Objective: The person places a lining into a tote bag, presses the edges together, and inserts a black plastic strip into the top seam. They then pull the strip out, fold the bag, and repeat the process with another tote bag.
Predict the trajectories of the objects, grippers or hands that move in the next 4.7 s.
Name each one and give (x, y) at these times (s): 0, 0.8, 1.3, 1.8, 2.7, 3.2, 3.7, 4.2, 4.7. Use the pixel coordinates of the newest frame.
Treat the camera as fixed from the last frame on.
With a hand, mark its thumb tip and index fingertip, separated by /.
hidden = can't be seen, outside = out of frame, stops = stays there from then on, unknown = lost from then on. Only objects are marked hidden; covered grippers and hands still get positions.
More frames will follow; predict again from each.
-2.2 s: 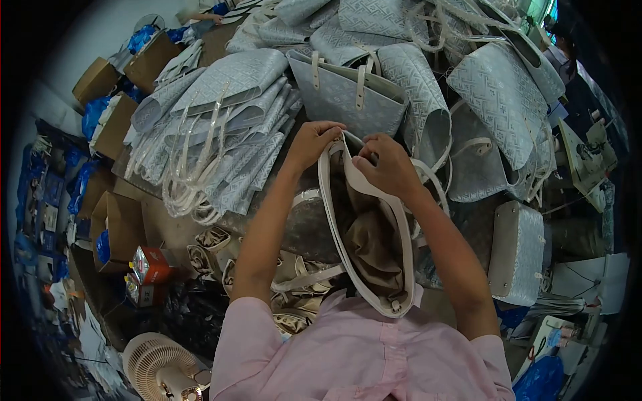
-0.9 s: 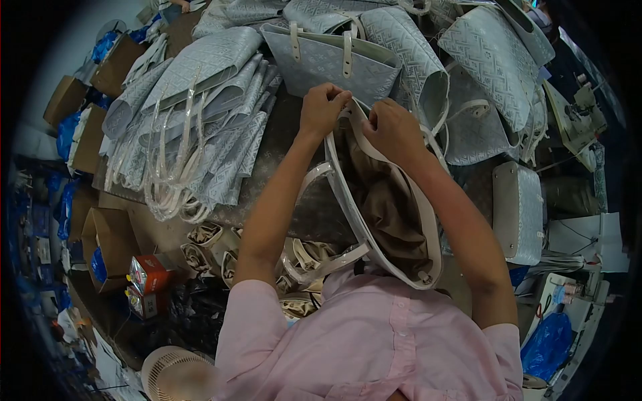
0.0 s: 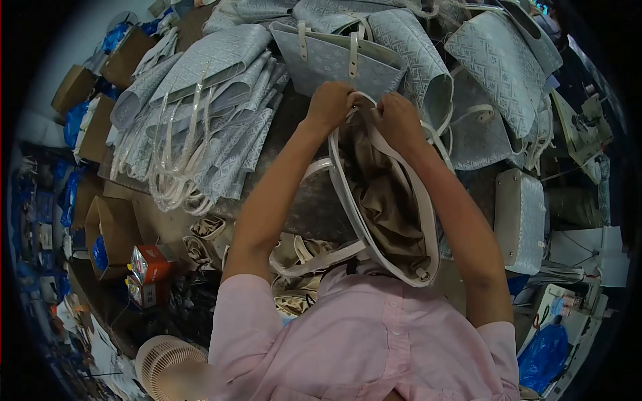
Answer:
silver tote bag with beige lining: (382, 192) (381, 192) (386, 193) (382, 204) (376, 206) (376, 197) stops
left hand: (359, 95)/(355, 91) (342, 106)/(337, 96) (335, 110)/(325, 109) (349, 122)/(342, 113) (335, 130)/(321, 114) (342, 105)/(330, 100) (351, 102)/(344, 98) (344, 111)/(341, 109) (349, 114)/(342, 109)
right hand: (374, 108)/(382, 109) (351, 94)/(346, 87) (352, 95)/(347, 92) (351, 95)/(344, 92) (349, 95)/(344, 92) (348, 95)/(345, 92) (350, 95)/(345, 92) (351, 99)/(348, 94) (347, 99)/(341, 96)

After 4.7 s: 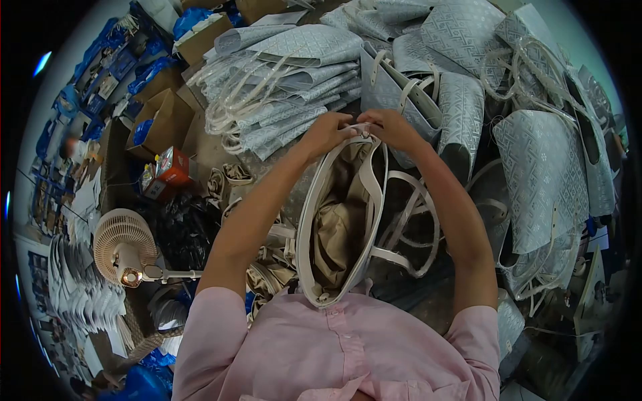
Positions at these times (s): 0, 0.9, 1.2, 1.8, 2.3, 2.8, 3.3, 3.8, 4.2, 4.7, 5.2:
silver tote bag with beige lining: (341, 217) (348, 216) (336, 216) (331, 216) (344, 227) (328, 220) (320, 223) (320, 221) (324, 218) (315, 211) (315, 209)
left hand: (357, 137)/(359, 132) (302, 258)/(290, 250) (292, 262)/(284, 265) (301, 203)/(300, 183) (375, 172)/(376, 164) (367, 173)/(364, 168) (259, 220)/(258, 199) (267, 209)/(267, 197) (314, 180)/(306, 176) (245, 209)/(245, 207) (252, 175)/(255, 168)
right hand: (366, 126)/(363, 121) (372, 125)/(371, 125) (379, 121)/(379, 122) (409, 163)/(408, 159) (408, 167)/(407, 163) (398, 165)/(399, 162) (397, 162)/(396, 156) (400, 162)/(399, 158) (348, 170)/(354, 163) (403, 168)/(408, 167) (397, 202)/(401, 196)

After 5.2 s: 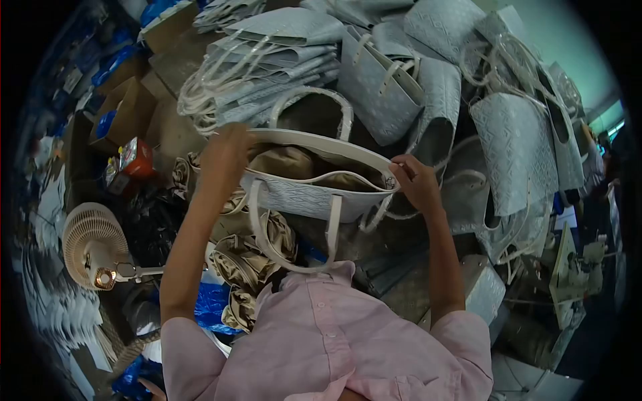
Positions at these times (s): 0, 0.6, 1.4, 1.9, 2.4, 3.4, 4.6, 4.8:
silver tote bag with beige lining: (315, 175) (314, 175) (322, 176) (319, 177) (294, 172) (279, 170) (289, 173) (296, 181)
left hand: (249, 142)/(251, 135) (358, 203)/(365, 176) (361, 202)/(356, 190) (313, 196)/(313, 171) (241, 185)/(249, 159) (238, 190)/(244, 181) (240, 187)/(251, 165) (246, 192)/(260, 175)
right hand: (393, 168)/(395, 163) (401, 197)/(397, 189) (401, 188)/(400, 180) (402, 185)/(399, 175) (311, 200)/(305, 179) (301, 193)/(297, 180) (301, 197)/(299, 184) (316, 207)/(307, 191)

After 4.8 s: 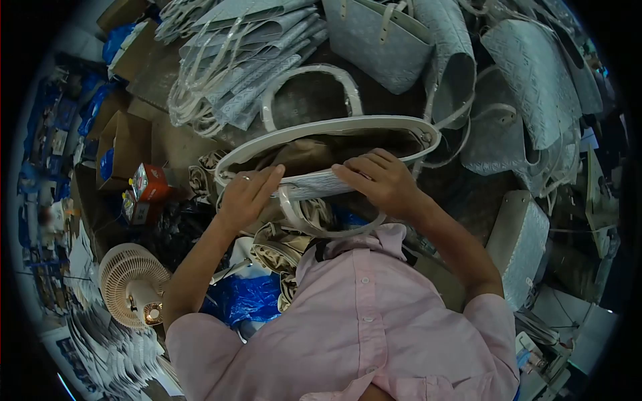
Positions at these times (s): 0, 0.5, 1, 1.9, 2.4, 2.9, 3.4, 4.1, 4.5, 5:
silver tote bag with beige lining: (325, 158) (354, 160) (370, 149) (394, 141) (357, 156) (311, 174) (262, 164) (235, 147) (279, 129) (296, 125)
left hand: (272, 186)/(283, 163) (379, 168)/(372, 157) (393, 169)/(385, 156) (429, 153)/(402, 164) (442, 144)/(418, 160) (252, 193)/(233, 178) (247, 194)/(253, 185) (262, 197)/(254, 189) (228, 167)/(225, 158) (237, 120)/(238, 106)
right hand: (356, 181)/(342, 167) (416, 165)/(408, 156) (417, 162)/(411, 148) (453, 148)/(451, 133) (439, 132)/(431, 118) (425, 133)/(432, 111) (286, 183)/(277, 171) (304, 183)/(299, 174) (409, 154)/(408, 144) (399, 130)/(399, 116)

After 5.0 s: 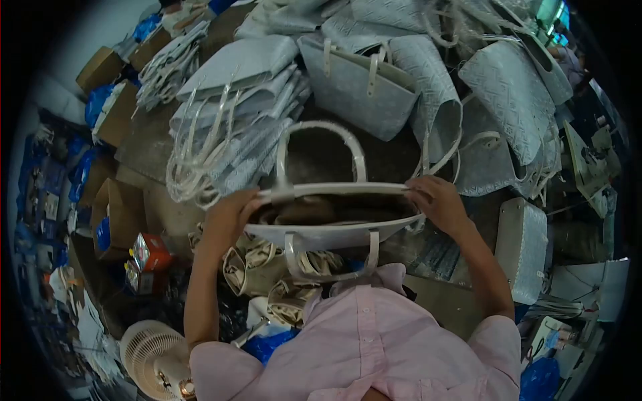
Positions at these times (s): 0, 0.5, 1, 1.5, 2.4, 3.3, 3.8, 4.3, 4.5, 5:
silver tote bag with beige lining: (333, 214) (338, 219) (415, 234) (600, 299) (545, 263) (543, 256) stops
bundle of black plastic strips: (443, 251) (443, 251) (443, 251) (443, 251) (443, 251) (443, 251) (443, 251) (443, 251) (443, 251) (458, 230)
left hand: (260, 206)/(257, 190) (240, 206)/(240, 208) (305, 159)/(301, 129) unknown
right hand: (411, 192)/(410, 179) (416, 200)/(414, 198) (502, 255)/(505, 238) unknown

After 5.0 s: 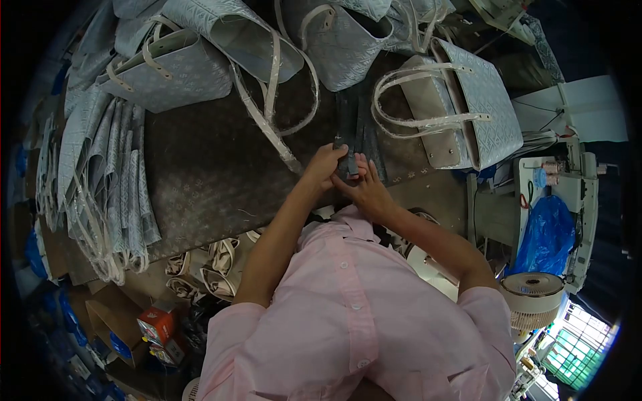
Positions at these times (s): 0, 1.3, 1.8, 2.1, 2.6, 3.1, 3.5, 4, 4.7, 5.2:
bundle of black plastic strips: (354, 130) (357, 125) (358, 126) (349, 139) (342, 154) (355, 153) (357, 143) (362, 143) (369, 136) (365, 143)
left hand: (344, 144)/(349, 149) (357, 161)/(355, 154) (347, 162)/(343, 161) (338, 164)/(340, 166) (340, 178)/(332, 171) (346, 190)/(339, 184) (347, 192)/(336, 181) (340, 191)/(339, 189) (378, 196)/(372, 188) outside
right hand: (354, 194)/(335, 171) (366, 185)/(356, 153) (356, 190)/(331, 176) (361, 180)/(352, 145) (352, 168)/(350, 141) (369, 164)/(361, 144) (381, 160)/(375, 143) (373, 171)/(365, 160) (370, 177)/(366, 181) (410, 148)/(421, 124)

